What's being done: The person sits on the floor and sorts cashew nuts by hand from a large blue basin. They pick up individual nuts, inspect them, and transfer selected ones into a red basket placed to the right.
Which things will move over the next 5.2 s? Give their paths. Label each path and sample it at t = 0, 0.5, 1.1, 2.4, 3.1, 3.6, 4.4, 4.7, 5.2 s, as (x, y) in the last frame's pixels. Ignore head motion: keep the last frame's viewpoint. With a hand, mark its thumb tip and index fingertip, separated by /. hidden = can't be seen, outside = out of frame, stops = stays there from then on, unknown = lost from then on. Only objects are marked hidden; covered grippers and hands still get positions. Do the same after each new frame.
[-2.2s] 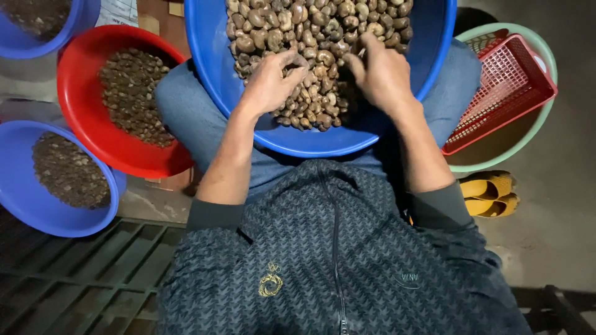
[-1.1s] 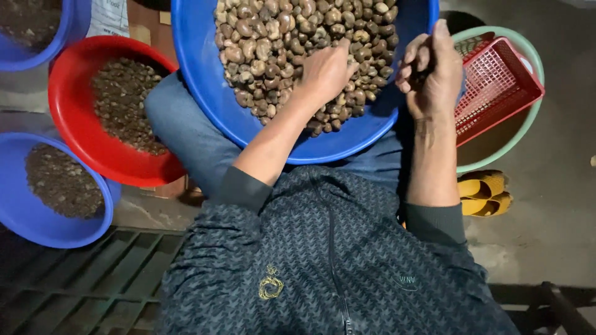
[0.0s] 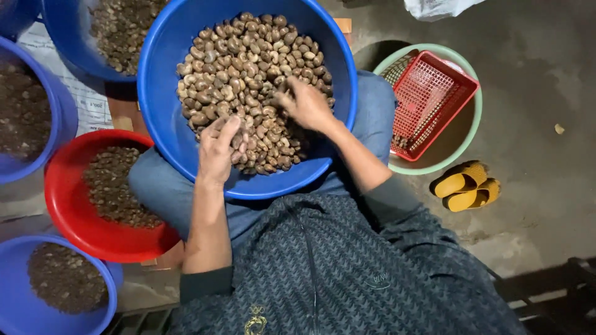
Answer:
handful of cashew nuts: hidden (269, 138) (347, 116) hidden hidden hidden hidden hidden hidden
left hand: (234, 116)/(243, 130) (283, 133)/(283, 123) (302, 144)/(297, 119) (265, 159)/(264, 149) (264, 107)/(267, 103) (250, 100)/(252, 91) (233, 115)/(231, 112) (241, 123)/(228, 116) (239, 124)/(236, 120)
right hand: (279, 98)/(287, 90) (277, 116)/(266, 127) (368, 84)/(340, 92) (295, 87)/(294, 79) (291, 91)/(291, 82) (283, 111)/(285, 90) (285, 97)/(275, 94) (283, 87)/(286, 83) (286, 124)/(280, 115)

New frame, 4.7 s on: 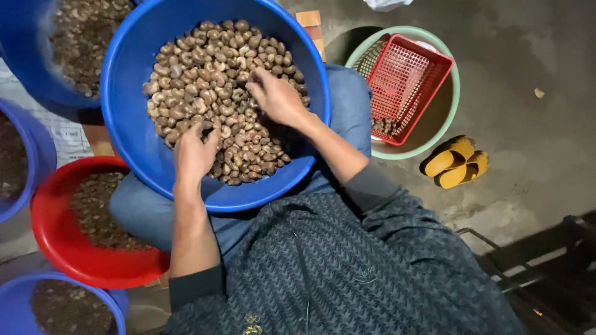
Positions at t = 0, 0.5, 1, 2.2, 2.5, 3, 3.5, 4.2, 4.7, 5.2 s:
left hand: (213, 130)/(200, 124) (212, 131)/(209, 127) (213, 139)/(205, 128) (219, 140)/(216, 133) (217, 140)/(217, 138) (174, 122)/(169, 100) (204, 134)/(199, 130) (181, 115)/(180, 100) (191, 120)/(185, 102) (168, 109)/(155, 96)
right hand: (250, 88)/(253, 83) (261, 124)/(254, 116) (269, 66)/(258, 40) (254, 78)/(257, 63) (245, 90)/(240, 78) (250, 98)/(205, 84) (225, 90)/(214, 87) (211, 76)/(217, 69) (229, 51)/(233, 69) (217, 100)/(211, 84)

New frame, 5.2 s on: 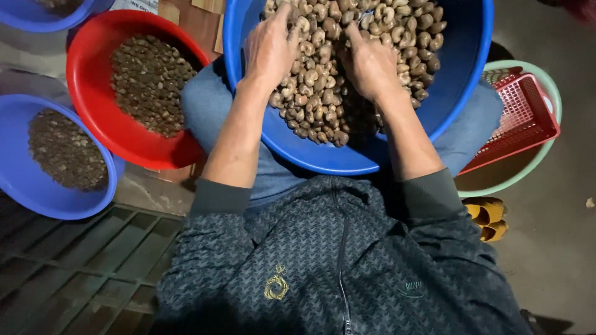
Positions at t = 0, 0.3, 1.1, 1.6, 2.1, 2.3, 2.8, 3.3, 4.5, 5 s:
handful of cashew nuts: hidden hidden hidden (417, 101) (420, 88) hidden hidden hidden hidden hidden
left hand: (293, 29)/(292, 8) (297, 60)/(301, 43) (315, 69)/(319, 52) (339, 51)/(344, 45) (349, 43)/(342, 30) (321, 52)/(315, 46) (272, 31)/(290, 21) (273, 35)/(285, 29) (302, 97)/(324, 92) (313, 104)/(312, 106)
right hand: (345, 49)/(351, 30) (361, 45)/(364, 41) (353, 81)/(356, 73) (425, 93)/(419, 89) (422, 64)/(422, 65) (380, 73)/(380, 61) (356, 79)/(353, 51) (332, 77)/(326, 73) (364, 99)/(366, 87) (361, 121)/(348, 117)

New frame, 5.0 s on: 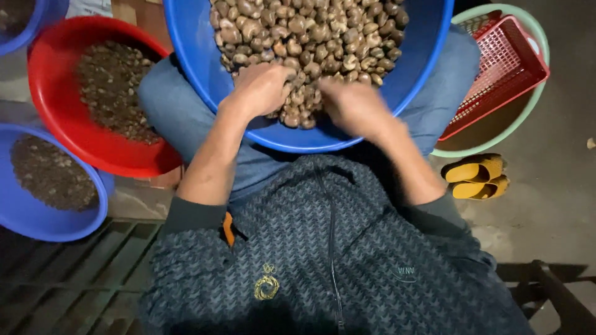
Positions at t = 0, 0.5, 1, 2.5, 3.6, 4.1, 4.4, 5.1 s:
handful of cashew nuts: hidden hidden hidden hidden hidden (341, 77) (319, 97) (407, 86)
left hand: (286, 87)/(286, 89) (306, 85)/(303, 92) (327, 81)/(334, 74) (324, 52)/(333, 59) (329, 84)/(327, 86) (303, 61)/(300, 53) (321, 78)/(325, 68) (318, 92)/(321, 67)
right hand: (338, 99)/(323, 96) (378, 63)/(390, 58) (360, 46)/(358, 34) (395, 11)/(392, 27) (351, 61)/(349, 55) (345, 46)/(331, 47) (324, 57)/(311, 66) (443, 48)/(407, 48)

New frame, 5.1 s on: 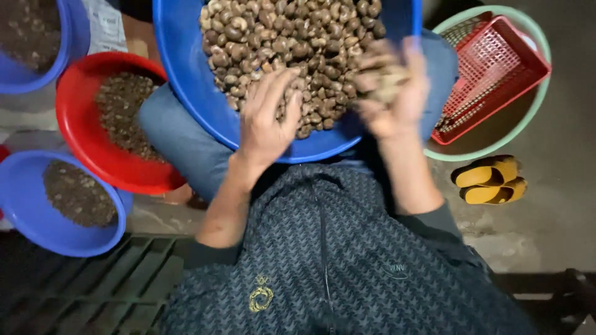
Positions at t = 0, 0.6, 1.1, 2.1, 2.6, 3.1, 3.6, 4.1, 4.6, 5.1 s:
handful of cashew nuts: (384, 82) (480, 110) hidden hidden hidden hidden hidden hidden hidden hidden
handful of cashew nuts: hidden hidden hidden hidden hidden hidden (447, 49) (441, 60) (443, 60) (436, 59)
left hand: (297, 95)/(295, 71) (284, 128)/(281, 113) (272, 122)/(284, 116) (298, 80)/(302, 75) (296, 77)/(307, 73) (305, 102)/(310, 93) (317, 91)/(320, 82) (343, 94)/(355, 84) (354, 93)/(358, 81) (348, 51)/(353, 32)
right hand: (413, 42)/(379, 46) (514, 98)/(496, 101) (495, 57)/(499, 44) (351, 67)/(354, 59) (352, 73)/(355, 67) (352, 74)/(349, 59) (473, 13)/(443, 28) (460, 20)/(440, 51) (464, 19)/(443, 48) (450, 19)/(428, 43)

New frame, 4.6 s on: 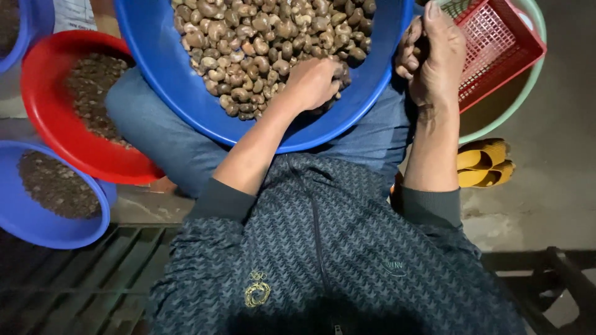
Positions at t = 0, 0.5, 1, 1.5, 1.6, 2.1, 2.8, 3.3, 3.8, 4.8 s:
handful of cashew nuts: (417, 51) (410, 50) hidden hidden hidden (326, 47) (310, 42) (299, 39) (293, 16) outside
left hand: (333, 85)/(337, 73) (323, 41)/(328, 21) (271, 50)/(277, 28) (275, 42)/(288, 38) (284, 56)/(290, 39) (220, 22)/(232, 34) (250, 69)/(250, 48) (240, 52)/(240, 26) (204, 27)/(210, 19) (189, 7)/outside
right hand: (437, 8)/(418, 39) (423, 7)/(403, 33) (352, 32)/(356, 37) (328, 89)/(324, 73) (310, 84)/(312, 71) (321, 3)/(327, 41) (298, 57)/(311, 49) (302, 6)/(294, 5) outside outside

